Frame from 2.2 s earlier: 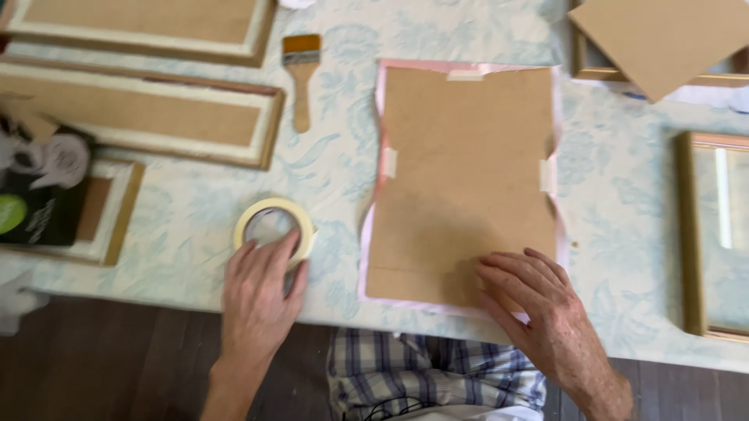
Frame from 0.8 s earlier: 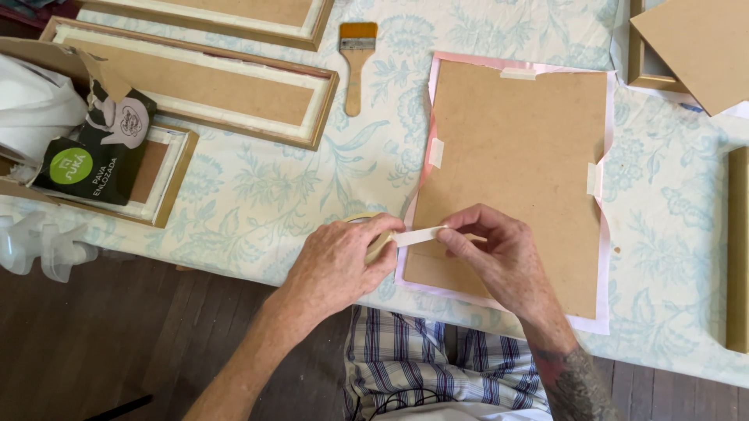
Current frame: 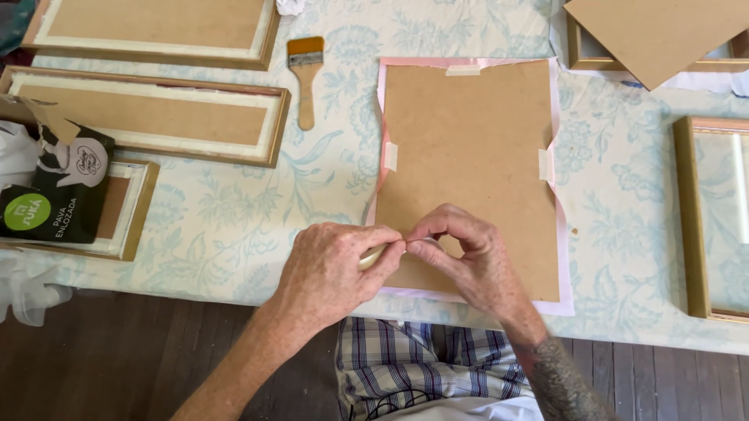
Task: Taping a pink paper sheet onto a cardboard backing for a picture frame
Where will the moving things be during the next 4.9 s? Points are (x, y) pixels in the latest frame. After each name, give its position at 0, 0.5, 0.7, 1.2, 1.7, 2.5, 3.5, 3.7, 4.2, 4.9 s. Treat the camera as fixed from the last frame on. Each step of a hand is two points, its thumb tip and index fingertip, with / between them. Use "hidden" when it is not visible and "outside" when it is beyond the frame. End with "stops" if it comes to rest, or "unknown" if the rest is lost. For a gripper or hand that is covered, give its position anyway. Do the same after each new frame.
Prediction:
roll of masking tape: (365, 255) (310, 246) (292, 227) (292, 218) stops
short strip of masking tape: (419, 240) (431, 282) (498, 306) (491, 328) (462, 324) (460, 314) stops
left hand: (398, 246)/(400, 248) (343, 228)/(345, 219) (336, 225)/(333, 216) (355, 248)/(337, 215) (447, 321)/(453, 321) (443, 312)/(447, 312) (429, 296)/(442, 295) (431, 292)/(439, 297) (428, 289)/(421, 297) (445, 283)/(453, 290)
right hand: (406, 247)/(407, 239) (432, 285)/(437, 276) (496, 320)/(501, 303) (498, 340)/(497, 331) (475, 331)/(474, 328) (483, 335)/(472, 321) (479, 323)/(474, 311) stops

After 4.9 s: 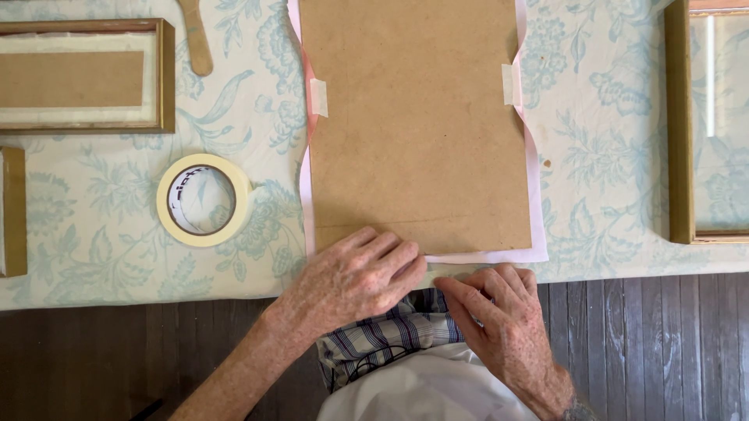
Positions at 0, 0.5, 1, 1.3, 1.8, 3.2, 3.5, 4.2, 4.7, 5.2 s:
left hand: (402, 253)/(412, 259) (391, 252)/(399, 260) (407, 263)/(413, 263) (407, 266)/(417, 259) (403, 247)/(405, 255) (400, 248)/(402, 255) (399, 250)/(400, 256) (399, 273)/(417, 263) (404, 271)/(424, 258) (403, 280)/(420, 261)

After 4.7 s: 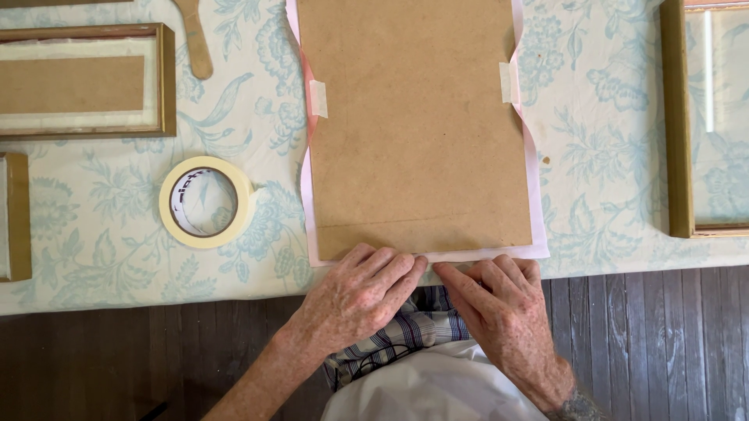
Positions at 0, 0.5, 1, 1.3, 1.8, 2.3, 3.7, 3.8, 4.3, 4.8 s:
left hand: (403, 269)/(423, 255) (402, 277)/(419, 258) (400, 279)/(417, 259) (397, 275)/(414, 260) (420, 284)/(412, 259) (420, 274)/(413, 260) (405, 259)/(413, 263) (403, 260)/(411, 264) (415, 254)/(408, 257) (417, 256)/(407, 264)
right hand: (447, 278)/(437, 264) (449, 282)/(437, 267) (440, 285)/(434, 256) (457, 273)/(447, 258) (441, 278)/(431, 260) (443, 280)/(440, 257) (440, 271)/(434, 258) (440, 271)/(434, 258) (436, 262)/(438, 253) (441, 263)/(435, 254)

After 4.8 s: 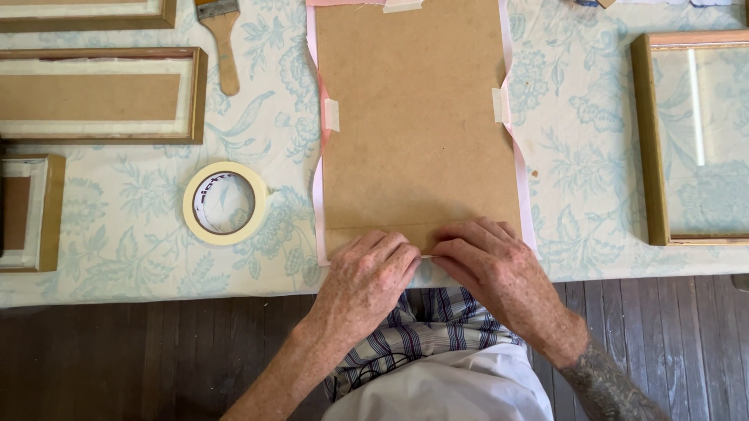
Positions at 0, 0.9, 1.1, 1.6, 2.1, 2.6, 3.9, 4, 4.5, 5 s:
short strip of masking tape: (426, 256) (423, 245) stops
left hand: (416, 258)/(407, 263) (417, 246)/(405, 244) (415, 241)/(406, 241) (412, 236)/(400, 237) (413, 236)/(401, 238) (409, 238)/(397, 237) (411, 237)/(396, 224) (412, 239)/(393, 227) (416, 241)/(382, 225) (415, 238)/(383, 227)
right hand: (437, 262)/(433, 254) (431, 249)/(433, 246) (432, 245)/(435, 246) (431, 239)/(437, 239) (432, 239)/(443, 238) (429, 240)/(451, 233) (422, 243)/(436, 237) (425, 243)/(438, 237) (439, 237)/(446, 226) (430, 239)/(450, 225)

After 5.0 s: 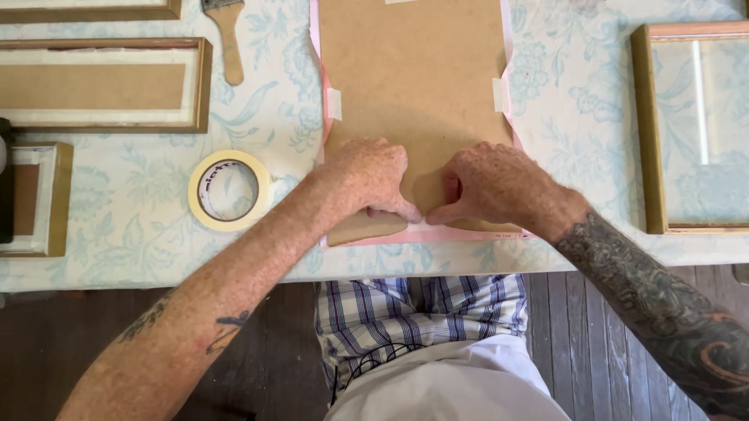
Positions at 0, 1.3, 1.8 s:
left hand: (415, 222)/(383, 211) (427, 238)/(410, 221) (440, 236)/(459, 228)
right hand: (429, 222)/(449, 209) (474, 192)/(465, 187) (509, 239)/(507, 222)

